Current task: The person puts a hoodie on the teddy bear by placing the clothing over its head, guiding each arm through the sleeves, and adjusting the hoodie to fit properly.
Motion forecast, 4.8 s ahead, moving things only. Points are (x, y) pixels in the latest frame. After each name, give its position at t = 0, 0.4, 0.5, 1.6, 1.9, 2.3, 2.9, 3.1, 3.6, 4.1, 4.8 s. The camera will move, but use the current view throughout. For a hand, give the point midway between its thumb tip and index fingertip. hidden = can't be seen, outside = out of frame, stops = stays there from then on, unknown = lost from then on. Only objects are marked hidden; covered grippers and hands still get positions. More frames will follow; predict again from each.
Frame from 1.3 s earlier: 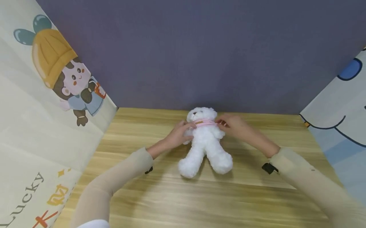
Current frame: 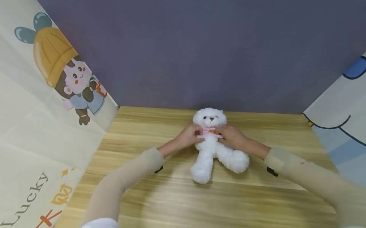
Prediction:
left hand: (204, 139) (207, 134) (208, 133) (205, 131) (206, 130) (204, 137) (202, 143) (202, 142) (201, 139) (200, 144) (202, 147)
right hand: (221, 139) (218, 133) (218, 130) (216, 131) (216, 131) (218, 137) (215, 141) (216, 143) (218, 143) stops

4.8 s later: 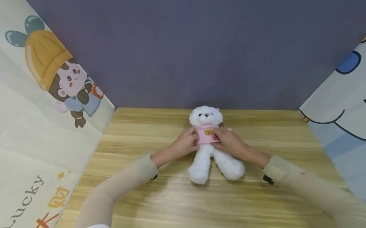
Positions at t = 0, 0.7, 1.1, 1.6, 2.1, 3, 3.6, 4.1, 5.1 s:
left hand: (199, 144) (198, 143) (197, 145) (200, 142) (203, 141) (200, 139) (195, 138) (194, 138) (207, 134)
right hand: (216, 142) (221, 138) (219, 141) (226, 140) (224, 139) (225, 147) (223, 143) (223, 144) (210, 130)

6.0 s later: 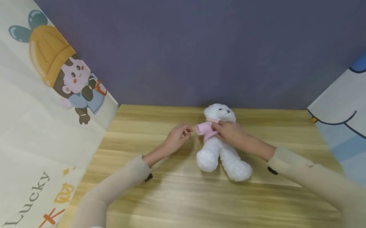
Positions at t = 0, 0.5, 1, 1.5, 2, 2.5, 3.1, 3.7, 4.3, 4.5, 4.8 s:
white teddy bear: (218, 141) (220, 141) (218, 141) (219, 138) (216, 140) (214, 140) (213, 140) (212, 138) (210, 138) (209, 137) (213, 137)
small pink hoodie: (208, 130) (212, 131) (212, 133) (210, 130) (208, 131) (208, 133) (206, 135) (206, 132) (201, 131) (209, 130) (213, 129)
left hand: (194, 133) (204, 130) (199, 128) (202, 130) (195, 128) unknown
right hand: (216, 133) (218, 138) (222, 142) (217, 136) (214, 139) (214, 142) (213, 143) (213, 138) (204, 138) (216, 126) (224, 130)

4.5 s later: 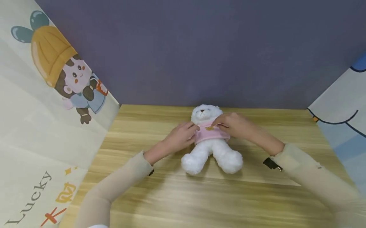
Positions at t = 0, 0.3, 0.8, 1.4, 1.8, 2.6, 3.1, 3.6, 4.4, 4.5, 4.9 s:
small pink hoodie: (209, 132) (214, 131) (212, 130) (220, 131) (222, 130) (221, 130) (220, 130) (223, 132) (221, 131) stops
left hand: (200, 134) (207, 140) (204, 139) (221, 131) (220, 131) (220, 129) (220, 131) (220, 130) (218, 130) (217, 129) (218, 134)
right hand: (217, 128) (225, 131) (231, 124) (233, 126) (231, 124) (230, 126) (227, 136) (228, 137) (223, 140) (221, 141) (236, 131)

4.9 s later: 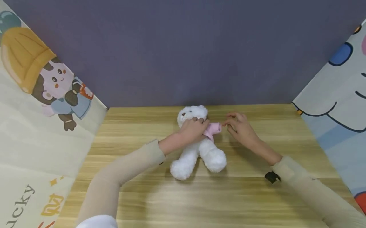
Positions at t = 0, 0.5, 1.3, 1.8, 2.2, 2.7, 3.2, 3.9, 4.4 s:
small pink hoodie: (210, 130) (208, 131) (212, 133) (211, 131) (204, 130) (209, 130) (212, 133) (201, 130) (203, 131)
left hand: (210, 131) (207, 132) (212, 130) (206, 132) (196, 134) (208, 131) (210, 128) (194, 140) unknown
right hand: (227, 127) (220, 129) (217, 129) (224, 127) (221, 126) (221, 123) (227, 128) (215, 136) (220, 124)

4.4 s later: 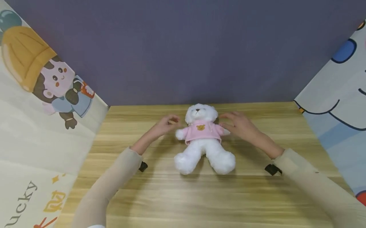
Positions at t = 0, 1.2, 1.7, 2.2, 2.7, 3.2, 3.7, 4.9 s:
small pink hoodie: (202, 131) (202, 132) (203, 132) (202, 131) (204, 128) (205, 127) (215, 123) (200, 132)
right hand: (220, 125) (222, 128) (222, 129) (221, 128) (220, 129) (232, 126) (228, 120) (218, 131)

